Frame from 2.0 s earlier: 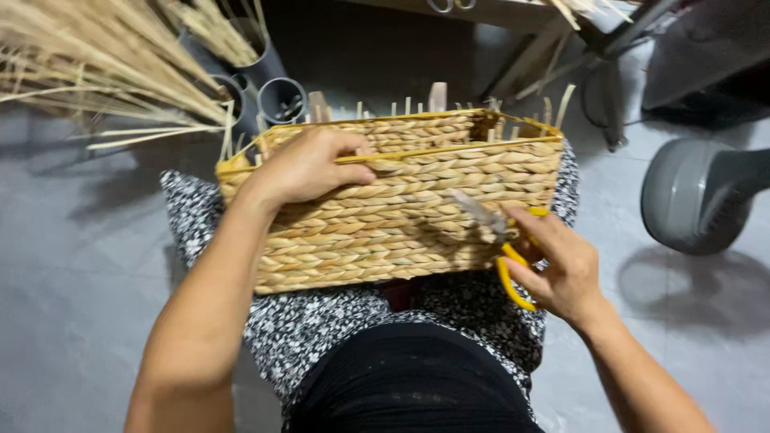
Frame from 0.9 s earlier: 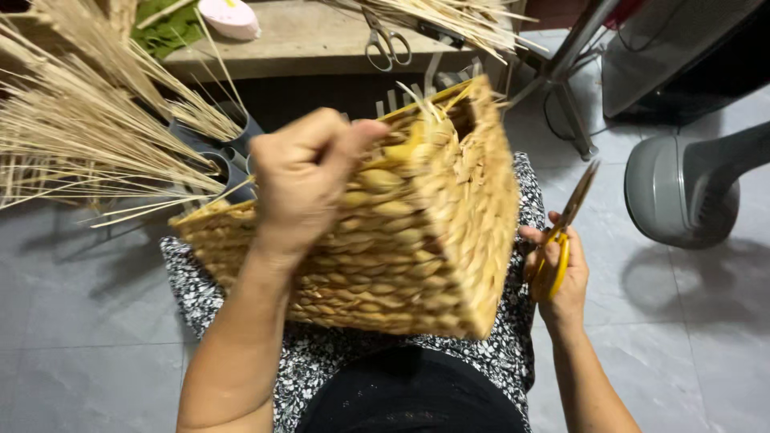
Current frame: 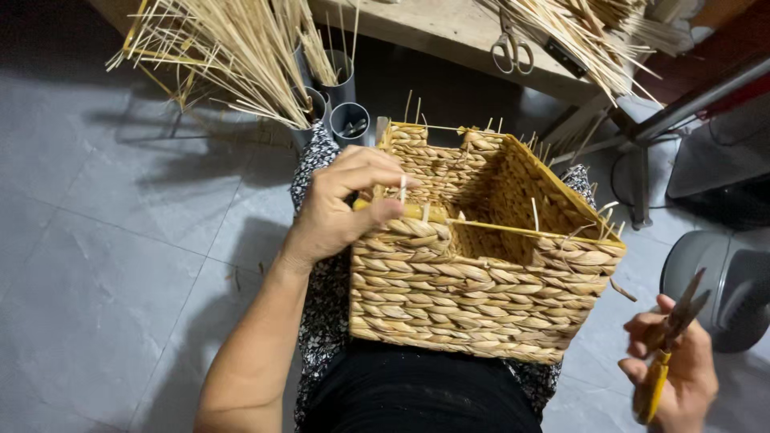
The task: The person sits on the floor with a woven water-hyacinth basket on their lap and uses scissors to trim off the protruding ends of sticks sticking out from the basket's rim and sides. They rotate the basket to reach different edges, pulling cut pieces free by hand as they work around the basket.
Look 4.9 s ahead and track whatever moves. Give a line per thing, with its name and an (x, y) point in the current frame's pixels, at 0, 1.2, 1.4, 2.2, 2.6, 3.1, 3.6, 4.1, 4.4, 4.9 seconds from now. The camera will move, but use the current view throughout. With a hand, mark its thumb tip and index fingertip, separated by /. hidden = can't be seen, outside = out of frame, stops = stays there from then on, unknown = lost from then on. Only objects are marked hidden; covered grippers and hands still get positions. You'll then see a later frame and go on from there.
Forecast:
woven water-hyacinth basket: (475, 247) (440, 255) (443, 252) (472, 238) (472, 243) (473, 258) (483, 237) (494, 240) stops
yellow-handled scissors: (665, 346) (495, 238) (492, 237) (435, 280) (426, 270) (417, 264) (521, 309) (600, 328) (593, 326) (602, 303)
left hand: (405, 210)/(408, 187) (413, 195)/(412, 189) (415, 188)/(411, 182) (398, 217)/(383, 204) (401, 221)/(387, 212) (403, 235)/(394, 215) (429, 222)/(436, 206) (436, 198)/(437, 197) (422, 194)/(427, 173) (429, 178)/(426, 168)
right hand: (619, 361)/(661, 306) (500, 267)/(483, 197) (497, 267)/(484, 202) (457, 313)/(422, 257) (444, 302)/(411, 248) (429, 296)/(408, 241) (521, 334)/(533, 280) (575, 318)/(607, 298) (577, 315)/(605, 300) (581, 290)/(611, 277)

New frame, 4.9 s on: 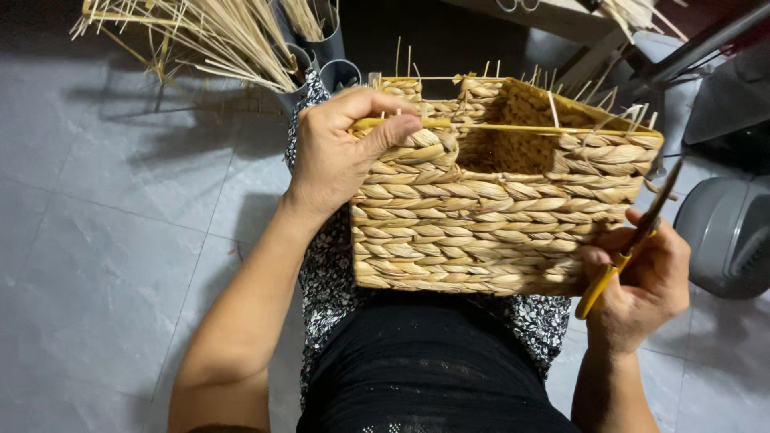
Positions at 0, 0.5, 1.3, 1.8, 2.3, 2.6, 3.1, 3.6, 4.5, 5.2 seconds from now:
woven water-hyacinth basket: (493, 190) (493, 195) (495, 193) (497, 192) (501, 191) (509, 186) (495, 198) (508, 199) (496, 212) (506, 214)
yellow-handled scissors: (626, 250) (603, 267) (613, 259) (610, 251) (599, 254) (662, 275) (647, 307) (629, 303) (602, 341) (671, 299)
left hand: (414, 123)/(411, 112) (480, 226)/(477, 207) (494, 225)/(487, 209) (493, 217)/(491, 206) (521, 190)/(510, 193) (482, 341)/(506, 309) (558, 271)/(554, 271) (590, 283)/(587, 274) (399, 205)/(389, 180) (531, 142)/(527, 139)
right hand: (601, 238)/(635, 220) (587, 286)/(602, 235) (599, 280)/(604, 228) (594, 272)/(597, 214) (596, 270)/(592, 218) (647, 294)/(666, 239) (623, 319)/(646, 281) (612, 307)/(631, 274) (571, 352)/(598, 303) (653, 322)/(675, 256)

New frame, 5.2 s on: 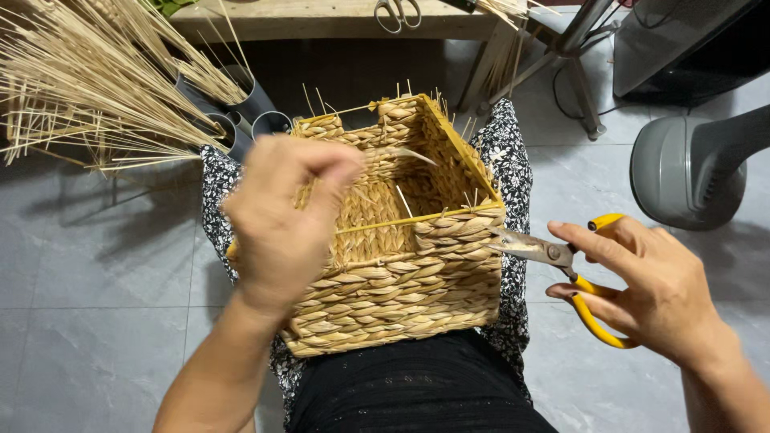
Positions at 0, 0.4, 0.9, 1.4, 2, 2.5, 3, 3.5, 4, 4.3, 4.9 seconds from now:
woven water-hyacinth basket: (375, 231) (375, 231) (355, 227) (352, 230) (333, 202) (332, 199) (334, 201) (347, 208) (362, 214) (362, 213) (354, 219)
yellow-handled scissors: (570, 265) (544, 260) (536, 259) (582, 238) (541, 199) (544, 202) (531, 204) (563, 171) (570, 216) (547, 210) (540, 214)
left hand: (354, 166)/(349, 165) (391, 194)/(385, 172) (379, 210)/(378, 213) (384, 197)/(375, 197) (383, 197)/(372, 188) (384, 201)/(369, 189) (389, 199)/(376, 188) (376, 180)/(377, 148) (446, 203)/(440, 195) (446, 194)/(440, 187) (412, 172)/(412, 163)
right hand: (566, 290)/(558, 223) (541, 296)/(520, 220) (538, 296)/(518, 219) (590, 286)/(557, 207) (559, 223)/(504, 192) (577, 223)/(520, 191) (540, 223)/(508, 198) (574, 223)/(551, 159) (572, 270)/(543, 181) (542, 259)/(515, 177) (534, 260)/(524, 179)

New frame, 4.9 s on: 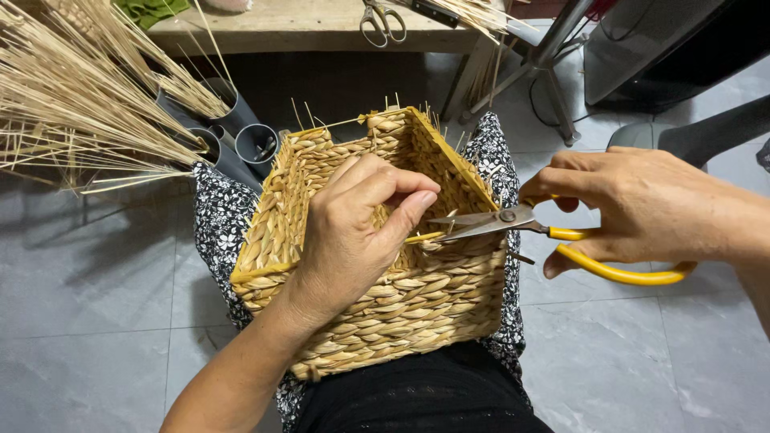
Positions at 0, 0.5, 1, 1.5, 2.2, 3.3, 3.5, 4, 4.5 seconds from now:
woven water-hyacinth basket: (373, 247) (367, 247) (367, 249) (369, 248) (372, 251) (368, 249) (394, 238) (411, 221) (384, 231)
yellow-handled scissors: (549, 230) (543, 237) (534, 238) (549, 263) (480, 300) (557, 263) (528, 243) hidden hidden
left hand: (430, 197)/(430, 188) (405, 190)/(402, 182) (399, 185)/(398, 178) (426, 227)/(429, 214) (457, 246)/(428, 250) (462, 215)/(472, 210) (349, 169)/(361, 138) (392, 242)/(389, 223) (481, 192)/(468, 195)
right hand: (546, 277)/(529, 195) (545, 276)/(533, 211) (518, 286)/(524, 207) (515, 274)/(535, 230) (492, 294)/(485, 269) (522, 261)/(543, 238) (507, 248)/(508, 227) (511, 240)/(504, 223) (512, 228)/(497, 213)

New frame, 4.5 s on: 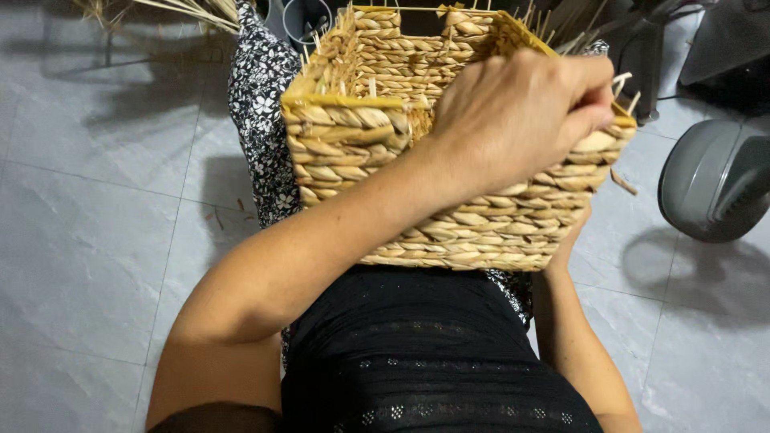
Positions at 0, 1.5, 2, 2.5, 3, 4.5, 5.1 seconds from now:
woven water-hyacinth basket: (448, 144) (418, 108) (420, 110) (432, 119) (449, 65) outside (497, 3)
yellow-handled scissors: hidden (557, 137) (558, 145) (610, 222) (578, 222) (533, 128) (504, 179)
left hand: (605, 115)/(583, 117) outside outside (457, 251)/(455, 230) (481, 182)/(480, 172) (356, 79)/(341, 50) outside
right hand: (581, 184)/(568, 164) (541, 122)/(530, 103) (552, 125)/(534, 105) (579, 232)/(617, 194) (572, 241)/(587, 191) (517, 83)/(516, 84) (513, 145)/(491, 167)

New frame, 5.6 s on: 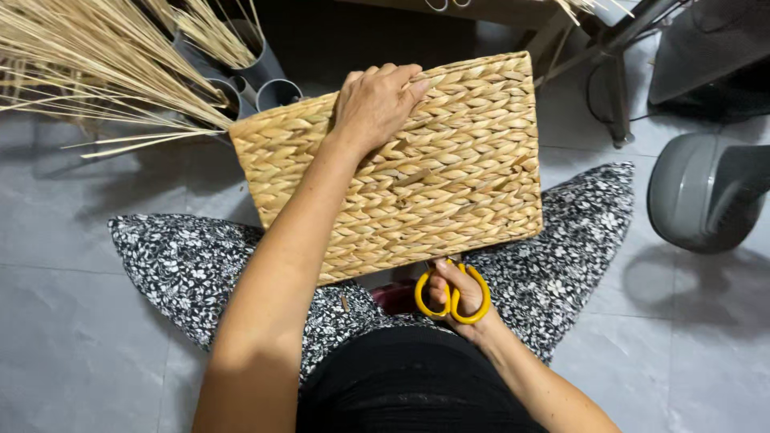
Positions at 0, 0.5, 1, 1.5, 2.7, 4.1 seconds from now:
woven water-hyacinth basket: (391, 166) (387, 156) (372, 148) stops
yellow-handled scissors: (452, 286) (552, 294) (544, 234) (521, 208) (539, 191) (539, 177)
left hand: (426, 81)/(418, 70) (417, 92)/(413, 55) (467, 152)/(465, 147) (467, 166)/(462, 162) (488, 139)/(483, 136) (483, 133)/(484, 136)
right hand: (441, 262)/(434, 264) (533, 297)/(536, 268) (535, 255)/(549, 212) (516, 228)/(523, 187) (533, 209)/(544, 170) (534, 195)/(537, 157)

